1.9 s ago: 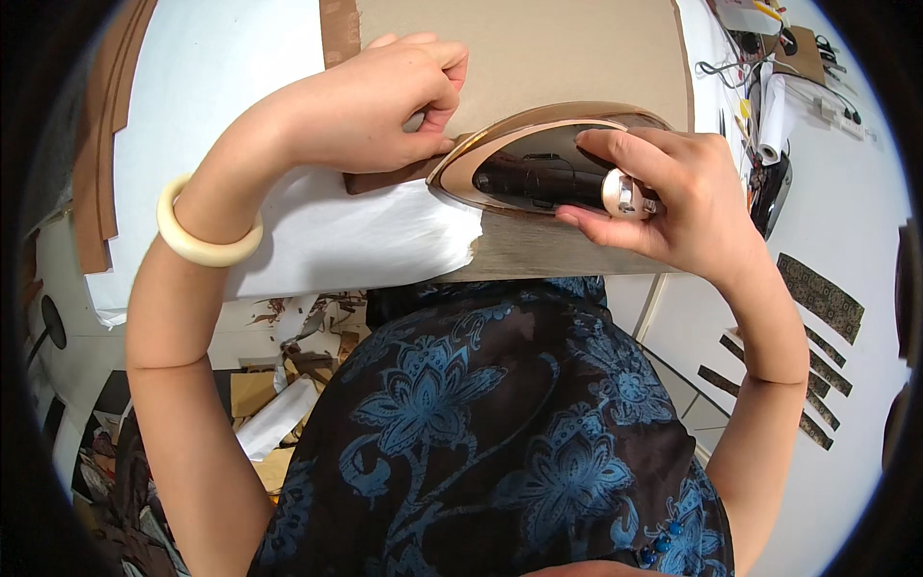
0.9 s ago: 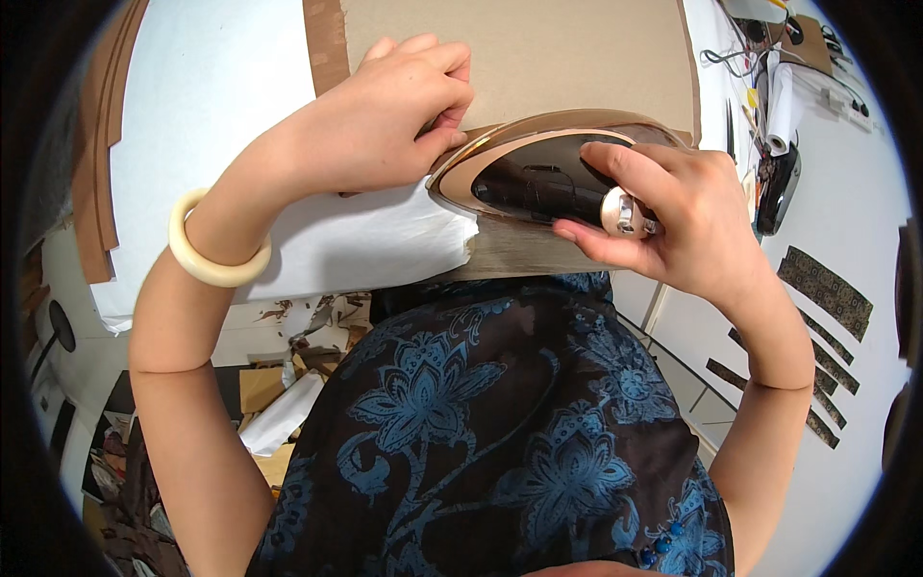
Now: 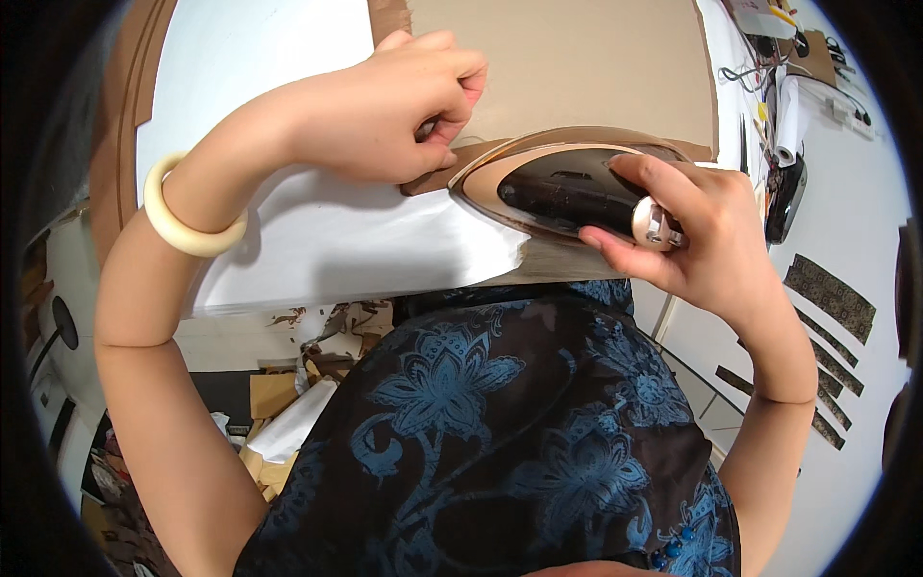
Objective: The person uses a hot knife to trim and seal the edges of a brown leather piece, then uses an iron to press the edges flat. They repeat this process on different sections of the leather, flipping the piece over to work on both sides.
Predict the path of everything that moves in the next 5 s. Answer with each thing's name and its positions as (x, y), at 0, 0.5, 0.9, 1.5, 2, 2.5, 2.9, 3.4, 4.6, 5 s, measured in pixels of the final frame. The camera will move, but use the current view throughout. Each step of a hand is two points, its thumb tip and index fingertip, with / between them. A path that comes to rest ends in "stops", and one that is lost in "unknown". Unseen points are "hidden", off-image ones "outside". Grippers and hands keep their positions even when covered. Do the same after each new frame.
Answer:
black and copper clothes iron: (574, 185) (572, 189) (573, 188) (548, 199) (568, 191) (533, 215) (527, 213) (526, 208) (528, 200) (526, 190)
brown leather piece with beige backing: (548, 69) (546, 66) (545, 68) (542, 63) (549, 63) (543, 61) (541, 59) (539, 58) (543, 51) (543, 51)
left hand: (439, 151)/(408, 139) (428, 167)/(386, 141) (419, 157)/(386, 138) (416, 148)/(388, 135) (417, 142)/(391, 130) (420, 141)/(400, 126) (420, 134)/(404, 120) (428, 129)/(420, 115) (460, 111)/(442, 103) (489, 70)/(476, 80)
right hand: (586, 236)/(634, 187) (584, 232)/(630, 187) (598, 237)/(626, 174) (564, 244)/(614, 196) (584, 227)/(631, 186) (574, 269)/(591, 197) (564, 262)/(583, 198) (563, 254)/(585, 199) (567, 251)/(590, 190) (567, 230)/(595, 177)

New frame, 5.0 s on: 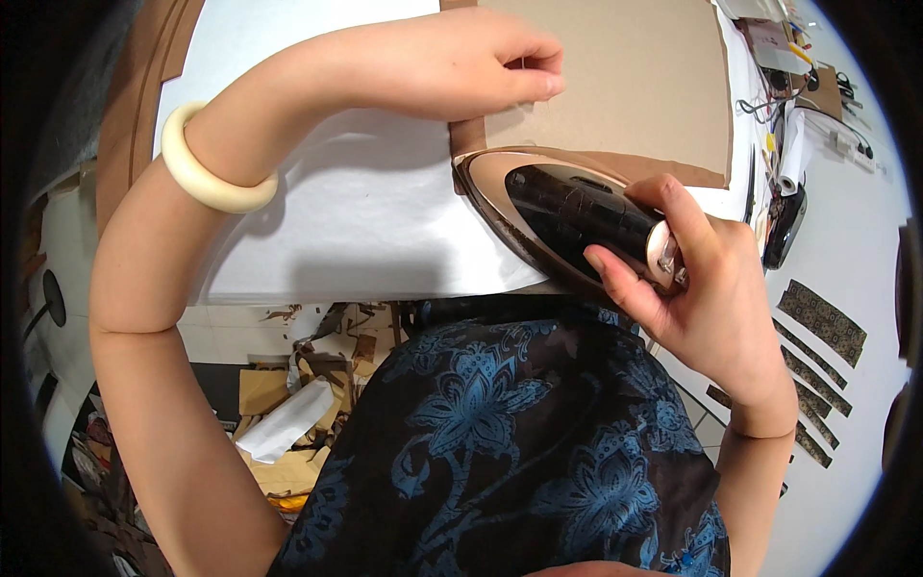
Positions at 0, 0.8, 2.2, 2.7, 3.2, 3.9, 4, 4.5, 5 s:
black and copper clothes iron: (571, 215) (523, 189) (481, 192) (623, 202) (564, 238) (601, 215) (576, 229) (569, 238) (568, 241)
brown leather piece with beige backing: (594, 75) (592, 54) (582, 59) (589, 56) (584, 72) (600, 63) (594, 60) (595, 71) (603, 73)
left hand: (542, 88)/(524, 95) outside outside/(517, 4) outside/(515, 12) (488, 72)/(503, 34) (502, 58)/(519, 31) (488, 59)/(503, 29) (486, 70)/(502, 37) (494, 68)/(510, 37)
right hand: (607, 258)/(638, 209) (572, 225)/(567, 151) (525, 215)/(496, 149) (665, 248)/(670, 161) (610, 275)/(602, 211) (638, 239)/(644, 176) (618, 254)/(619, 183) (613, 271)/(612, 206) (612, 278)/(612, 216)

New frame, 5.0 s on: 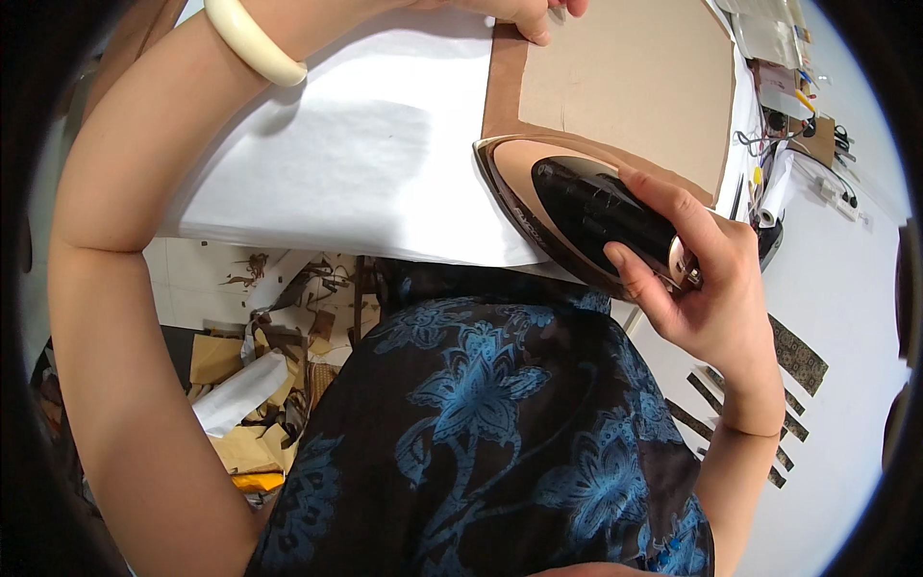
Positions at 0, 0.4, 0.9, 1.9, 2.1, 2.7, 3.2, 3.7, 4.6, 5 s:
black and copper clothes iron: (586, 211) (624, 186) (589, 156) (826, 313) (817, 289) (772, 257) (781, 252) (783, 280) (776, 269) (776, 269)
brown leather piece with beige backing: (617, 75) (612, 73) (601, 68) (601, 30) (601, 30) (594, 26) (606, 14) (593, 17) (585, 42) (585, 39)
left hand: (534, 40)/(554, 18) (536, 41)/(557, 15) (526, 30)/(541, 14) (621, 97)/(638, 80) (668, 153)/(682, 134) (675, 194)/(692, 183) (675, 187)/(695, 171) (682, 190)/(698, 169) (699, 197)/(706, 185) (693, 194)/(697, 187)
right hand: (624, 252)/(632, 191) (654, 211)/(671, 154) (632, 212)/(631, 147) (847, 331)/(836, 334) (828, 302)/(815, 311) (798, 244)/(788, 246) (803, 248)/(798, 249) (801, 240)/(808, 244) (816, 71)/(814, 72) unknown

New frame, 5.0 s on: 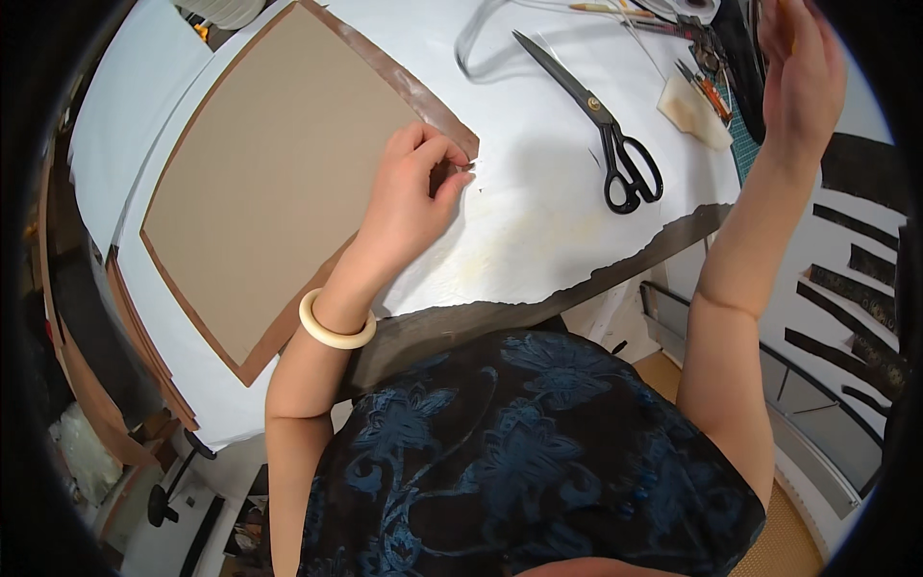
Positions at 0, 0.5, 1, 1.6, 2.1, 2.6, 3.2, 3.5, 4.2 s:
yellow-handled hot knife (mini iron): hidden (574, 186) (545, 222) (545, 222) (540, 218) (545, 220) (544, 221) (543, 221) (532, 219)
left hand: (466, 175)/(457, 165) (453, 175)/(448, 174) (449, 165)/(445, 165) stops

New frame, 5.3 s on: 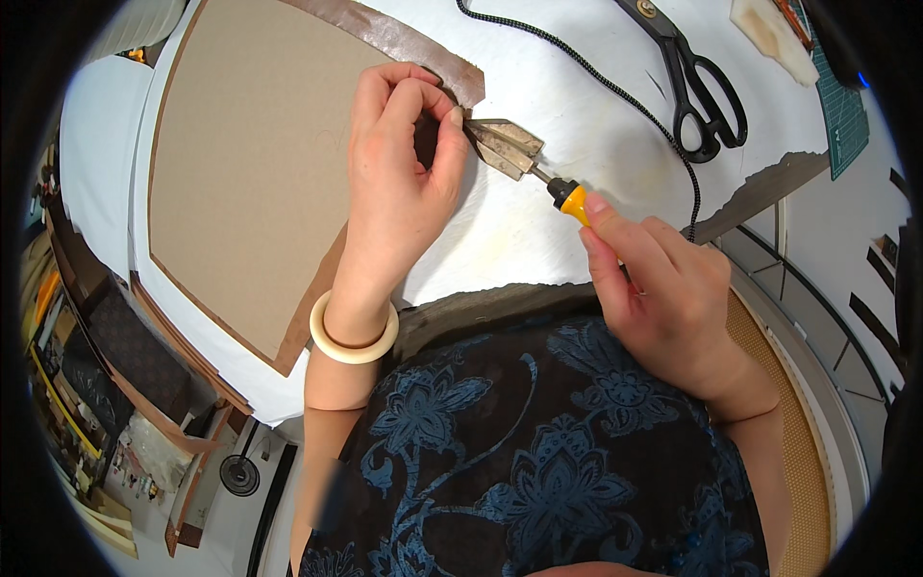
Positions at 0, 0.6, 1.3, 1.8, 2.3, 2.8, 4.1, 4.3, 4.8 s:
yellow-handled hot knife (mini iron): (560, 190) (558, 193) (552, 196) (542, 195) (610, 211) (597, 186) (544, 185) (534, 191) (526, 175)
left hand: (454, 112)/(443, 113) (456, 111)/(450, 103) (451, 112)/(443, 109) (430, 107)/(431, 98) (460, 109)/(462, 103) (452, 108)/(441, 109) (407, 96)/(402, 87) (399, 94)/(394, 79) (335, 127)/(323, 82)
right hand: (593, 247)/(585, 200) (592, 248)/(582, 206) (580, 256)/(578, 213) (570, 259)/(566, 212) (620, 263)/(629, 222) (630, 237)/(633, 204) (582, 244)/(571, 203) (581, 235)/(568, 196) (566, 212)/(558, 191)

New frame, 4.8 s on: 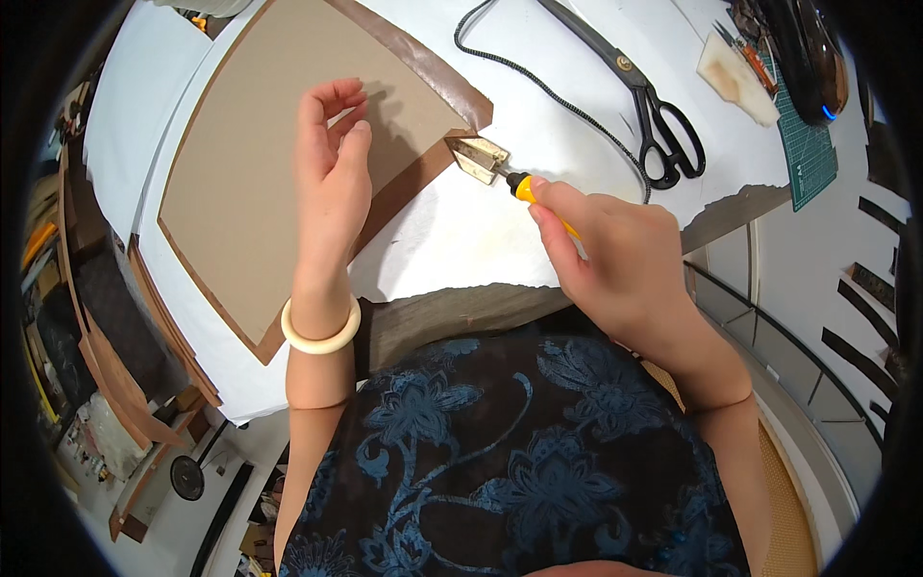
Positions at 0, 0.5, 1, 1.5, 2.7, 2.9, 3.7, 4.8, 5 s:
brown leather piece with beige backing: (300, 162) (293, 162) (294, 160) (232, 182) (83, 408) (81, 412) (82, 383) hidden hidden
yellow-handled hot knife (mini iron): (516, 182) (497, 163) (470, 160) (746, 84) hidden hidden hidden hidden hidden
left hand: (368, 127)/(366, 89) (385, 190)/(360, 148) (407, 182)/(370, 136) (287, 201)/(276, 155) unknown
right hand: (546, 214)/(541, 196) (519, 195)/(526, 190) (501, 178)/(509, 164) (738, 124)/(733, 108) unknown

